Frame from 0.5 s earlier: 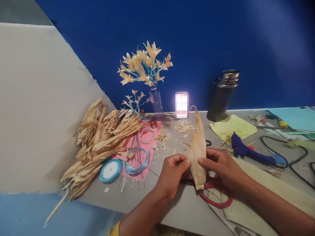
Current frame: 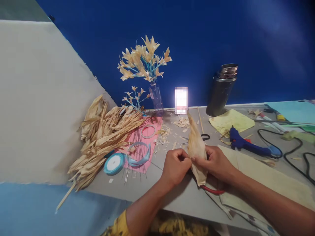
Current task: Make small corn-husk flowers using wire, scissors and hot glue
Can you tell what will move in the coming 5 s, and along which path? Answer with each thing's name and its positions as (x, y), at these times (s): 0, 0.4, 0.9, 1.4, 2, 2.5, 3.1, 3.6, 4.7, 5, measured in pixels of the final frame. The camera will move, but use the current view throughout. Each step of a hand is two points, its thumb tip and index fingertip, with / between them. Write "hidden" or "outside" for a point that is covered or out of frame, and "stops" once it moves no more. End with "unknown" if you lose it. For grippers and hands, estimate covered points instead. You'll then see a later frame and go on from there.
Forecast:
broad dried corn husk leaf: (197, 151) (221, 135) (162, 135) stops
thin corn husk strip: hidden (157, 143) (169, 157) (187, 150) (185, 145) (189, 145) (179, 154) stops
left hand: (188, 161)/(188, 164) (158, 141)/(156, 144) (176, 153)/(174, 157) (192, 158)/(194, 163) (191, 160)/(193, 166) (190, 164)/(192, 171) (188, 158)/(187, 171) (160, 140)/(164, 154) (178, 156)/(179, 160) (175, 154)/(181, 156)
right hand: (193, 158)/(197, 161) (205, 138)/(206, 140) (170, 133)/(169, 137) (181, 143)/(193, 151) (179, 150)/(189, 156) (183, 140)/(192, 148) (175, 151)/(178, 154) (179, 154)/(181, 159) (179, 150)/(181, 156) (178, 154)/(181, 160)

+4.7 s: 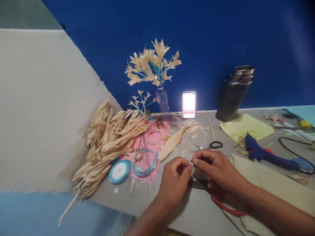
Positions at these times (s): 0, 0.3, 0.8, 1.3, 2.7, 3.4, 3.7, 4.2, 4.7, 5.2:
thin corn husk strip: (191, 164) (190, 164) (190, 164) (191, 166) (190, 164) (190, 167) (188, 167) (186, 168) (185, 169) (183, 169)
left hand: (190, 167)/(192, 172) (186, 164)/(193, 168) (188, 165)/(186, 162) (191, 161)/(189, 167) (189, 160)/(185, 165) (191, 164)/(188, 167) (188, 163)/(183, 165) (183, 160)/(182, 164) (183, 161)/(180, 172) (178, 161)/(178, 170)
right hand: (192, 161)/(194, 168) (191, 165)/(194, 173) (192, 167)/(196, 171) (190, 165)/(194, 170) (190, 162)/(193, 167) (189, 171)/(190, 172) (189, 169)/(192, 175) stops

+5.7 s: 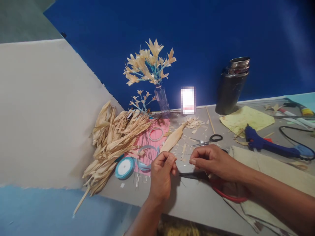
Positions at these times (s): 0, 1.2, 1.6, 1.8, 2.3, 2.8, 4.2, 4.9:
thin corn husk strip: (183, 161) (189, 165) (188, 168) (190, 170) (194, 175) (189, 169) (192, 157) (178, 135)
left hand: (174, 153)/(174, 163) (189, 160)/(187, 163) (185, 155)/(185, 162) (186, 156)/(185, 162) (191, 164)/(189, 167) (191, 164)/(189, 165) (194, 156)/(189, 159) (180, 133)/(175, 135)
right hand: (190, 162)/(194, 168) (189, 165)/(190, 172) (187, 165)/(187, 175) (185, 165)/(186, 174) (187, 171)/(190, 178) (187, 168)/(192, 175) (193, 154)/(194, 160) (218, 142)/(217, 145)

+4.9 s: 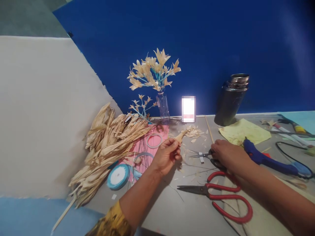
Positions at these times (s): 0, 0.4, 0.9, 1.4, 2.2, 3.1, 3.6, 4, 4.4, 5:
thin corn husk strip: (179, 144) (172, 144) (177, 148) (180, 150) (184, 153) (184, 152) (188, 156) (188, 156) (189, 159) (194, 164)
small black-handled scissors: (207, 155) (203, 149) (200, 158) (200, 156) (203, 160) (202, 161) (204, 157) (204, 157) (203, 158) (192, 152)
left hand: (182, 143)/(176, 144) (174, 141)/(171, 144) (179, 145)/(176, 147) (182, 149)/(181, 149) (187, 151)/(184, 152) (186, 150)/(184, 153) (189, 155)/(184, 156) (190, 155)/(186, 158) (194, 157)/(190, 162) (204, 167)/(195, 169)
right hand: (218, 154)/(217, 156) (209, 150)/(210, 150) (212, 162)/(209, 157) (211, 164)/(213, 162) (214, 163)/(217, 166) (213, 165)/(218, 168) (217, 162)/(217, 160) unknown

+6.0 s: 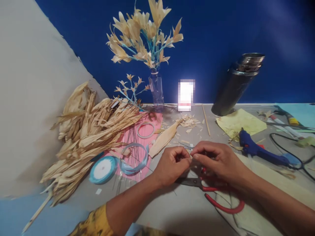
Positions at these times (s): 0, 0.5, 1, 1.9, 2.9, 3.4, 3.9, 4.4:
left hand: (193, 160)/(188, 164) (192, 153)/(187, 154) (192, 148)/(194, 148) (194, 152)/(184, 158) (189, 147)/(182, 157) (193, 149)/(193, 149) (196, 155)/(184, 160) (192, 153)/(189, 156)
right hand: (193, 156)/(192, 160) (189, 155)/(190, 156) (187, 152)/(190, 158) (186, 161)/(188, 165) (188, 154)/(188, 159) (188, 154)/(188, 161) (189, 158)/(190, 167) (191, 156)/(193, 163)

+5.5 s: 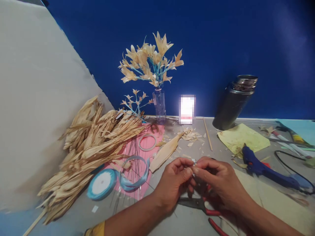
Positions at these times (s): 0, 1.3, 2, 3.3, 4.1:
thin corn husk strip: (191, 170) (186, 151) (179, 147) (216, 155) (216, 158)
small corn husk petal: hidden hidden (188, 134) (221, 156) (218, 157)
left hand: (196, 170)/(192, 168) (188, 149)/(184, 155) (180, 142)/(177, 149) (220, 151)/(210, 155) (221, 156)/(213, 158)
right hand: (191, 168)/(196, 177) (201, 143)/(201, 148) (192, 135)/(189, 137) (227, 152)/(226, 163) (218, 159)/(218, 162)

